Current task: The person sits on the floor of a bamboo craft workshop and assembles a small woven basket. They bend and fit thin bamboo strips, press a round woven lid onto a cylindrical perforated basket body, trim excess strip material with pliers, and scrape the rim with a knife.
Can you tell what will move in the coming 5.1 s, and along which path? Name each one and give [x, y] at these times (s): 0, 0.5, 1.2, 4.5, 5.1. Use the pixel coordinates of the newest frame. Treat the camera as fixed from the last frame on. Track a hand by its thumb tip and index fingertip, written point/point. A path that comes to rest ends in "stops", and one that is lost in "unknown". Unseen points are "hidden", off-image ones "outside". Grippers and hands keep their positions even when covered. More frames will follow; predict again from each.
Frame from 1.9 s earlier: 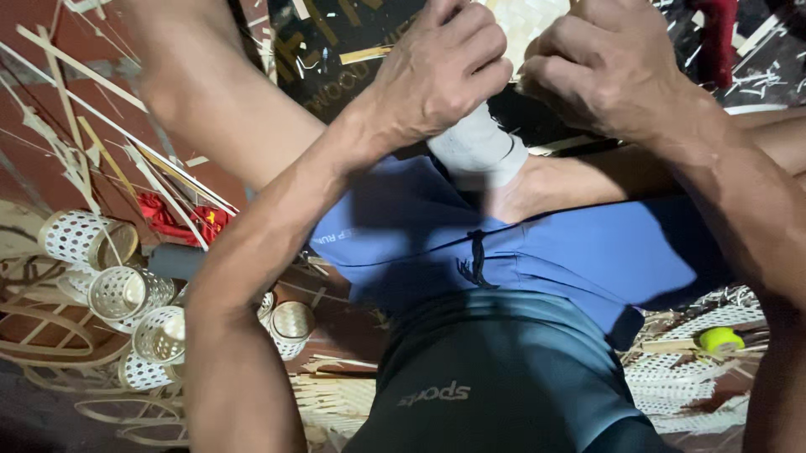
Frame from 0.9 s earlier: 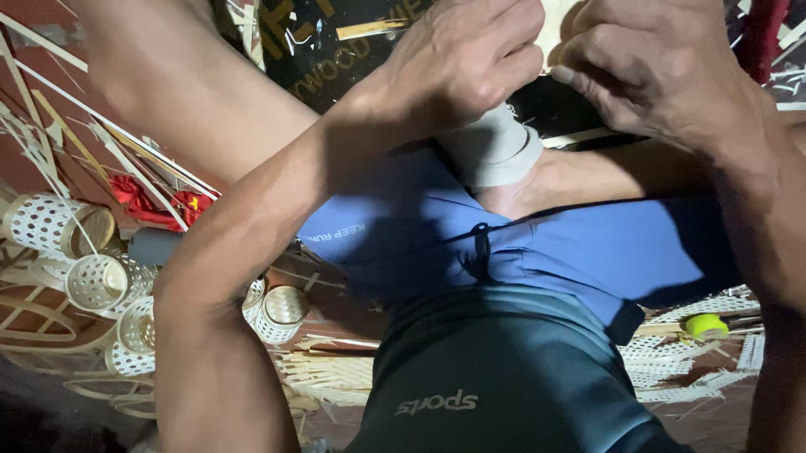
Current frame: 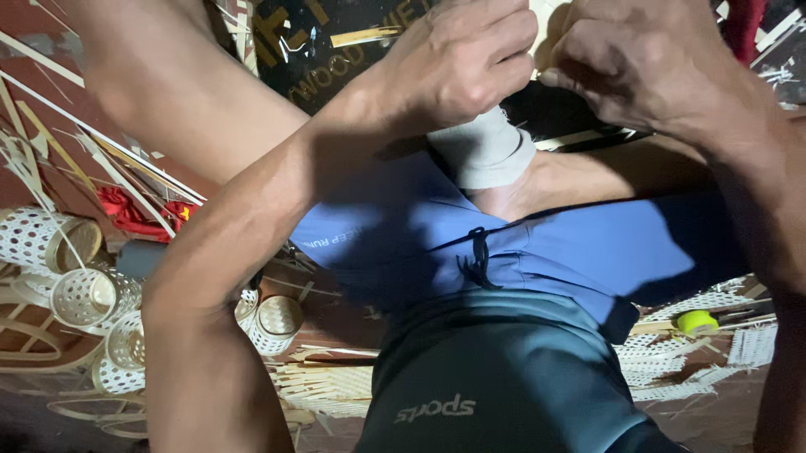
left hand: [492, 78]/[495, 68] [500, 98]/[533, 75] [503, 95]/[536, 77] [537, 70]/[543, 65] [539, 65]/[544, 57]
right hand: [555, 77]/[575, 63] [552, 97]/[593, 73] [595, 72]/[595, 47] [593, 56]/[586, 37] [605, 61]/[584, 40]

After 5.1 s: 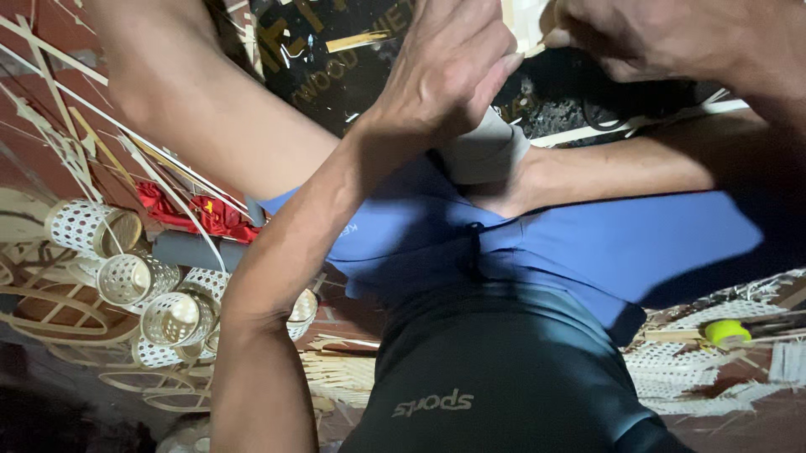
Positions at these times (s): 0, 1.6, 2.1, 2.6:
small woven bamboo basket: [529, 18] [529, 44] [538, 24] [527, 62]
left hand: [501, 62]/[502, 54] [490, 12]/outside outside [496, 30]/outside
right hand: [590, 54]/[566, 34] [562, 60]/[552, 52] outside/[583, 22] outside/[578, 18]

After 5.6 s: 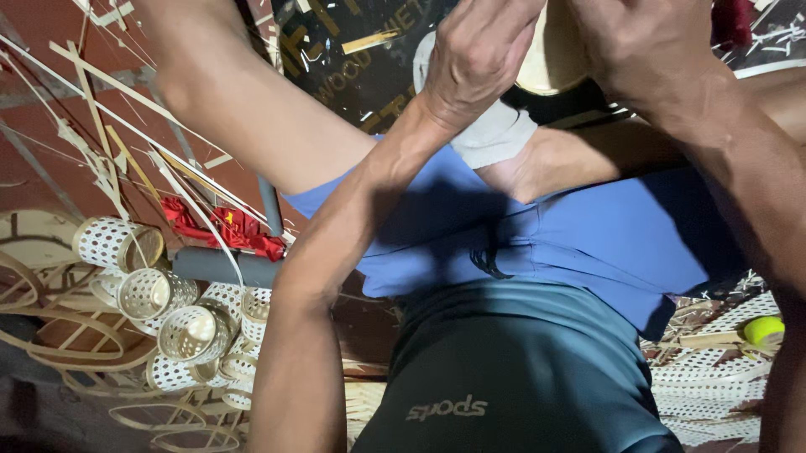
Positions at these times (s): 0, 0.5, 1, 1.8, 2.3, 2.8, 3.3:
small woven bamboo basket: [554, 48] [551, 47] [550, 54] [553, 62] [552, 66] [559, 68] [552, 72]
left hand: [530, 18]/outside [530, 23]/[539, 3] outside [535, 16]/[527, 9] [506, 78]/[500, 13] [524, 93]/[525, 12] [517, 93]/[516, 23]
right hand: [601, 6]/outside [573, 11]/outside unknown

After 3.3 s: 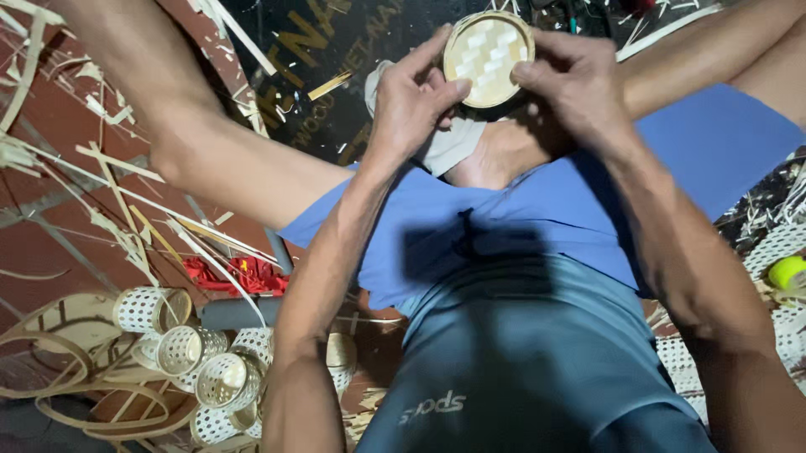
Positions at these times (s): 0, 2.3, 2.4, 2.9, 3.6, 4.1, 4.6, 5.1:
small woven bamboo basket: [489, 59] [474, 71] [464, 46] [431, 14] [425, 63] [434, 72] [435, 69] [480, 66]
left hand: [464, 84]/[448, 28] [403, 57]/[420, 56] [397, 61]/[417, 56] [385, 33]/outside [431, 114]/[424, 95] [442, 128]/[434, 100] [433, 114]/[412, 91] [479, 118]/[467, 92]
right hand: [524, 62]/[518, 34] [487, 24]/[486, 12] [504, 9]/outside [493, 33]/[499, 11] [464, 111]/[464, 81] [467, 117]/[477, 96] [463, 105]/[492, 81] [512, 107]/[530, 79]

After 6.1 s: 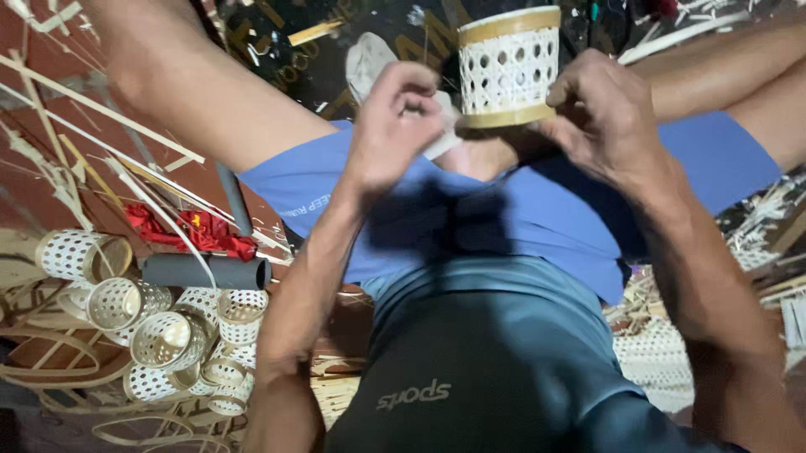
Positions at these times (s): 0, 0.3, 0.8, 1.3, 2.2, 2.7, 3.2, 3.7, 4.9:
small woven bamboo basket: [508, 68] [467, 50] [447, 16] [482, 47] [473, 42] outside outside [456, 11] [462, 20]
large dark-bladed knife: hidden hidden hidden hidden hidden hidden [633, 6] outside [487, 14]
left hand: [461, 129]/[448, 72] [449, 108]/[404, 24] [387, 46]/[385, 20] [438, 45]/[435, 16] [492, 101]/outside [500, 50]/outside [502, 59]/outside [470, 33]/outside [451, 16]/outside
right hand: [526, 121]/[553, 102] [508, 111]/[524, 92] [509, 47]/[504, 29] [514, 37]/[518, 16] [459, 107]/[456, 97] [434, 121]/[439, 112] [585, 59]/[624, 35] [503, 31]/[520, 20] outside/[496, 1]

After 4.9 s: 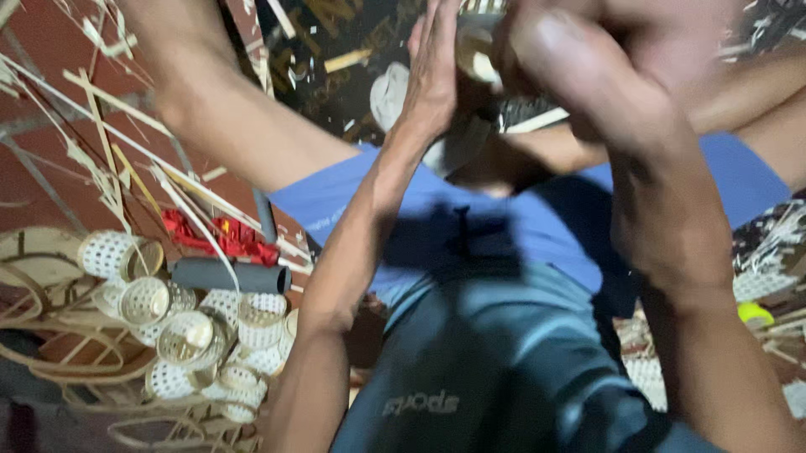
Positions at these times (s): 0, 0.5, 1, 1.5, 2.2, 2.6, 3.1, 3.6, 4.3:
small woven bamboo basket: [481, 53] [490, 41] [505, 34] [504, 21] [502, 23] [493, 24] [493, 35] [495, 31] [511, 19]
large dark-bladed knife: [506, 57] [504, 44] [501, 32] [497, 31] [498, 75] [527, 62] [528, 37] [510, 27] [520, 18]
left hand: [471, 50]/outside [496, 64]/outside [494, 55]/outside [519, 78]/outside [472, 49]/outside [469, 41]/outside [466, 38]/outside [483, 46]/outside [500, 52]/outside
right hand: outside/[514, 46] [517, 10]/[522, 42] [548, 21]/[551, 55] [547, 6]/[550, 45] [573, 29]/[580, 85] [578, 2]/[568, 68] outside/[556, 29] outside/[531, 23] outside/[571, 23]

